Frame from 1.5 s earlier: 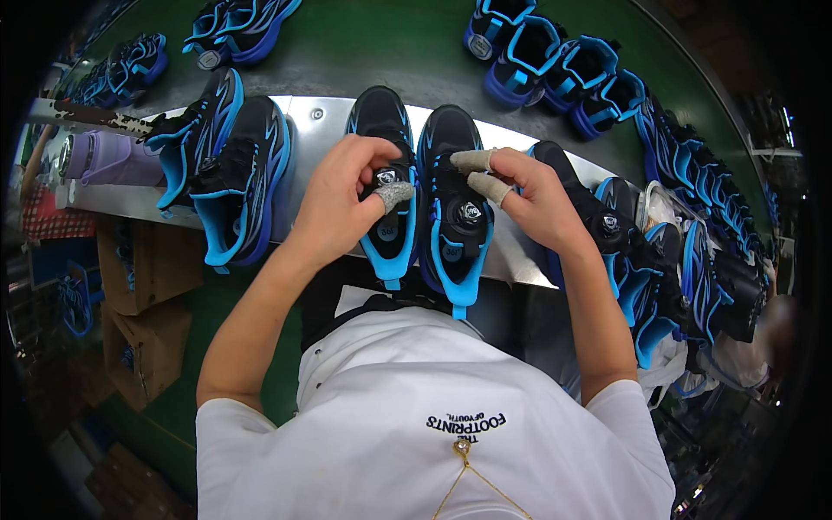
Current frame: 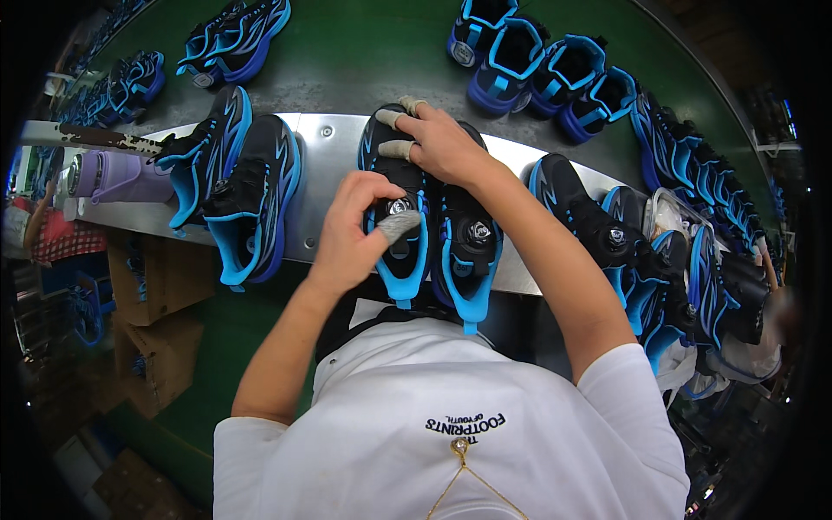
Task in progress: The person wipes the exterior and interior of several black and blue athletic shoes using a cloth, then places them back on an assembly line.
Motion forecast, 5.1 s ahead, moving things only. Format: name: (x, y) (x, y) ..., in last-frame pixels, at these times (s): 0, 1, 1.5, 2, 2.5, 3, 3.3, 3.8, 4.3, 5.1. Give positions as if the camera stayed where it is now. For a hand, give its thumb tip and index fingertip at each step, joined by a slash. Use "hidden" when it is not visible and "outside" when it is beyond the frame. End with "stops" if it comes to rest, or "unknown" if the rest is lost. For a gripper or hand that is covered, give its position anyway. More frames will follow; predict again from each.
black and blue athletic shoe: (397, 205) (402, 207) (408, 190) (324, 8) (247, 42) stops
black and blue athletic shoe: (468, 227) (468, 227) (477, 214) (396, 28) (327, 22) stops
black and blue athletic shoe: (480, 29) (480, 29) (480, 29) (480, 29) (477, 30) (425, 195) (429, 205) stops
black and blue athletic shoe: (507, 65) (507, 65) (504, 43) (558, 52) (541, 94) (495, 216) (494, 224) stops
left hand: (410, 221)/(401, 194) (413, 213)/(410, 190) (430, 331)/(467, 289) (368, 80)/(364, 53) (484, 69)/(476, 62) (408, 264)/(401, 229) (427, 198)/(448, 163) (424, 227)/(451, 207) (444, 225)/(458, 201) (442, 226)/(466, 197)
right hand: (393, 149)/(384, 115) (399, 148)/(389, 117) (465, 76)/(496, 45) (544, 87)/(563, 89) (539, 129)/(550, 113) (517, 302)/(515, 260) (506, 229)/(497, 189) (506, 259)/(495, 242) (476, 270)/(491, 223) (518, 244)/(498, 204)

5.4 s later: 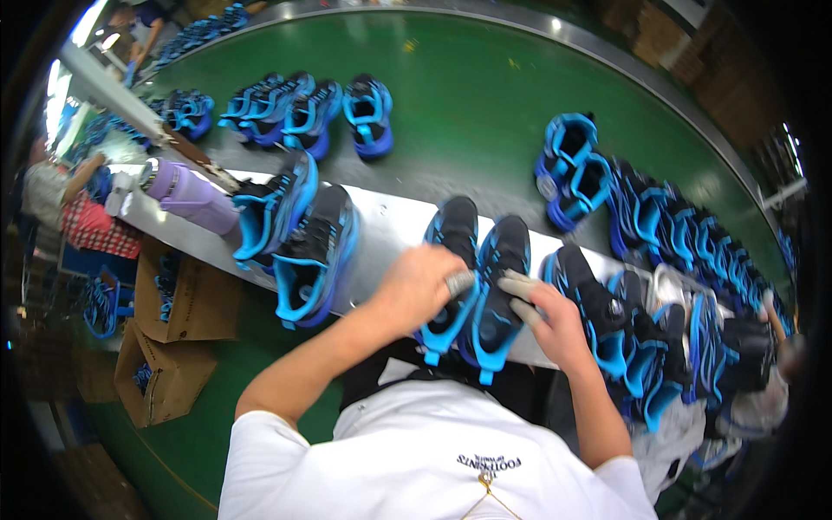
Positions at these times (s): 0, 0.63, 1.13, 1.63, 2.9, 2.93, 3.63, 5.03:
left hand: (459, 286)/(462, 271) (446, 285)/(460, 263) (448, 285)/(464, 253) (451, 286)/(471, 256) (450, 288)/(470, 257) (450, 285)/(468, 253) (455, 286)/(469, 257) (452, 292)/(466, 266)
right hand: (517, 311)/(506, 285) (500, 315)/(496, 286) (509, 322)/(498, 281) (501, 313)/(495, 277) (504, 316)/(499, 280) (503, 316)/(498, 278) (502, 317)/(503, 278) (517, 300)/(514, 277)

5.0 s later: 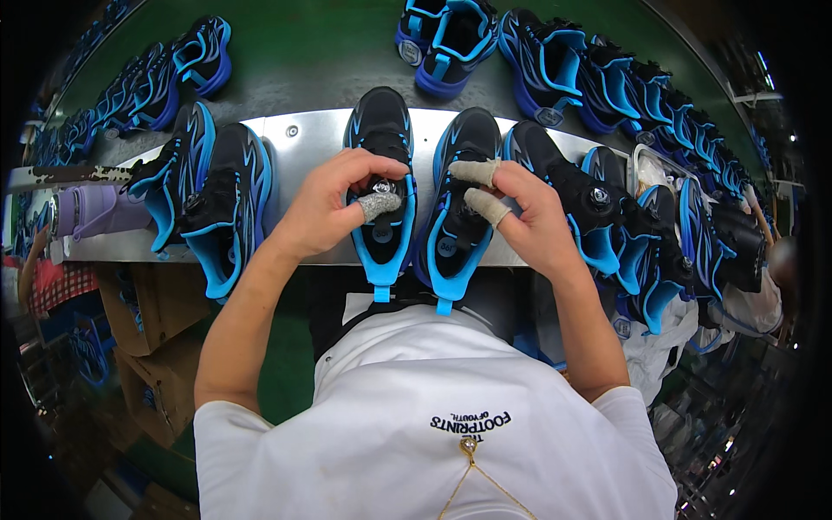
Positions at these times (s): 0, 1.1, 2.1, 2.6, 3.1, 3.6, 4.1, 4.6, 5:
black and blue athletic shoe: (381, 188) (372, 170) (185, 69) stops
black and blue athletic shoe: (460, 205) (454, 202) (275, 33) stops
black and blue athletic shoe: (421, 29) (421, 29) (370, 80) (370, 191) (374, 189) (384, 192) stops
black and blue athletic shoe: (456, 49) (456, 49) (438, 110) (445, 203) (445, 209) (449, 209) (452, 200) (447, 208) (453, 213)
left hand: (389, 209)/(399, 173) (415, 286)/(415, 252) (398, 116)/(394, 105) (362, 204)/(351, 163) (371, 234)/(395, 183) (376, 240)/(407, 206) (404, 231)/(415, 191) (408, 211)/(418, 197) (416, 208)/(426, 188)
right hand: (471, 203)/(461, 174) (480, 203)/(473, 176) (447, 152)/(436, 104) (471, 228)/(457, 172) (458, 237)/(442, 209) (451, 258)/(449, 242) (425, 267)/(434, 197) (468, 228)/(456, 202) (473, 235)/(460, 211)

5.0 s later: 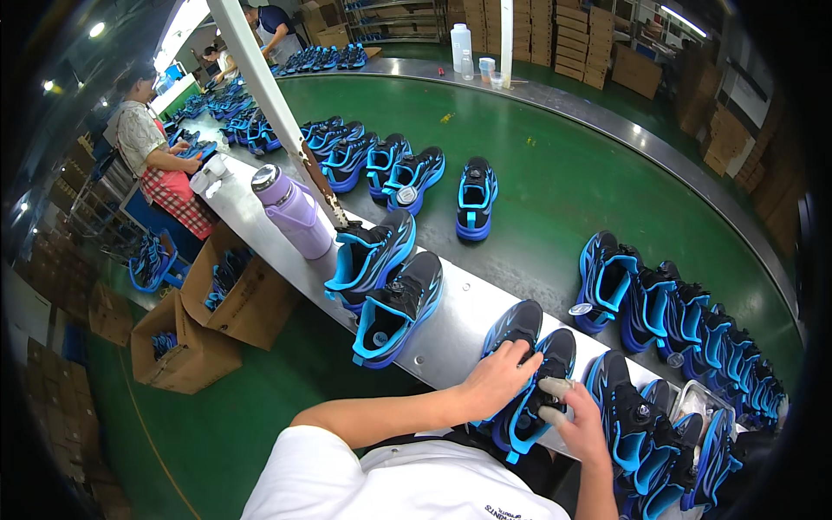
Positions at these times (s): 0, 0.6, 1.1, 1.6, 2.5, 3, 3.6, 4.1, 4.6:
left hand: (519, 377)/(533, 367) (502, 369)/(529, 345) (505, 370)/(526, 354) (523, 423)/(528, 426) (527, 422)/(535, 423) (526, 416)/(535, 420) (526, 418)/(533, 425) (502, 367)/(523, 351) (505, 373)/(524, 345)
right hand: (546, 411)/(547, 391) (534, 408)/(542, 372) (543, 405)/(554, 366) (541, 410)/(549, 382) (543, 401)/(545, 371) (541, 409)/(545, 380) (545, 404)/(554, 366) (565, 364)/(563, 348) (557, 359)/(555, 344)

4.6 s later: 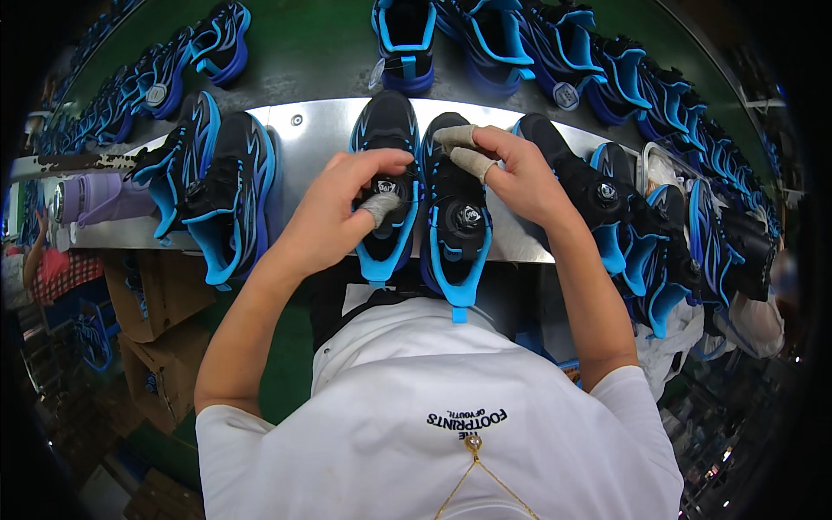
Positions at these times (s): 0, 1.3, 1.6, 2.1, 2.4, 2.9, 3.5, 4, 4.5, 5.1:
black and blue athletic shoe: (386, 186) (385, 187) (381, 186) (382, 186) (379, 185) (377, 188) (374, 187) (385, 190) (387, 184) (411, 183)
left hand: (390, 206)/(397, 158) (399, 204)/(390, 156) (387, 213)/(407, 171) (376, 207)/(398, 187) (344, 231)/(359, 225) (363, 232)/(380, 220) (368, 234)/(389, 219) (418, 285)/(436, 251) (430, 267)/(431, 251) (449, 284)/(461, 266)
right hand: (455, 158)/(444, 138) (439, 156)/(427, 138) (407, 141)/(396, 125) (406, 144)/(395, 123) (409, 170)/(384, 143) (390, 207)/(356, 176) (384, 212)/(364, 182) (486, 193)/(472, 158) (463, 232)/(441, 190) (448, 228)/(442, 196)

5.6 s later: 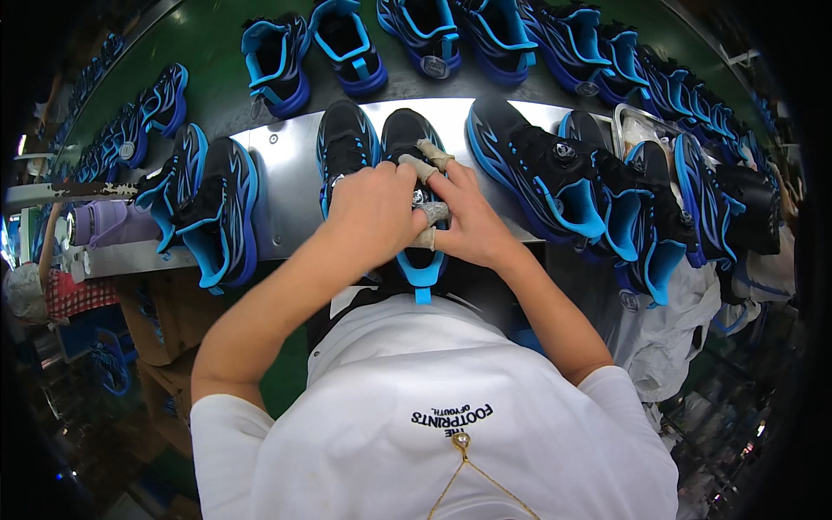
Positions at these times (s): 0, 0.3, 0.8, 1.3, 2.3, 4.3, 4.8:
black and blue athletic shoe: (347, 162) (347, 162) (347, 162) (347, 162) (351, 171) (314, 29) (314, 29)
black and blue athletic shoe: (416, 199) (419, 199) (420, 200) (413, 199) (425, 197) (369, 35) (369, 35)
black and blue athletic shoe: (277, 64) (277, 64) (277, 64) (277, 64) (277, 64) (277, 64) (316, 191)
black and blue athletic shoe: (348, 47) (348, 47) (348, 47) (348, 47) (348, 47) (348, 47) (377, 178)
black and blue athletic shoe: (421, 32) (421, 32) (421, 32) (421, 32) (383, 6) (451, 7) (451, 7)
left hand: (412, 208)/(404, 191) (418, 219)/(411, 195) (426, 215)/(421, 210) (405, 254)/(420, 244) (413, 289)/(425, 254) (327, 210)/(300, 175) (321, 215)/(346, 180)
right hand: (408, 242)/(410, 162) (415, 236)/(415, 173) (420, 235)/(415, 170) (419, 224)/(398, 179) (373, 69)/(394, 33) (434, 191)/(407, 132) (403, 192)/(381, 155)

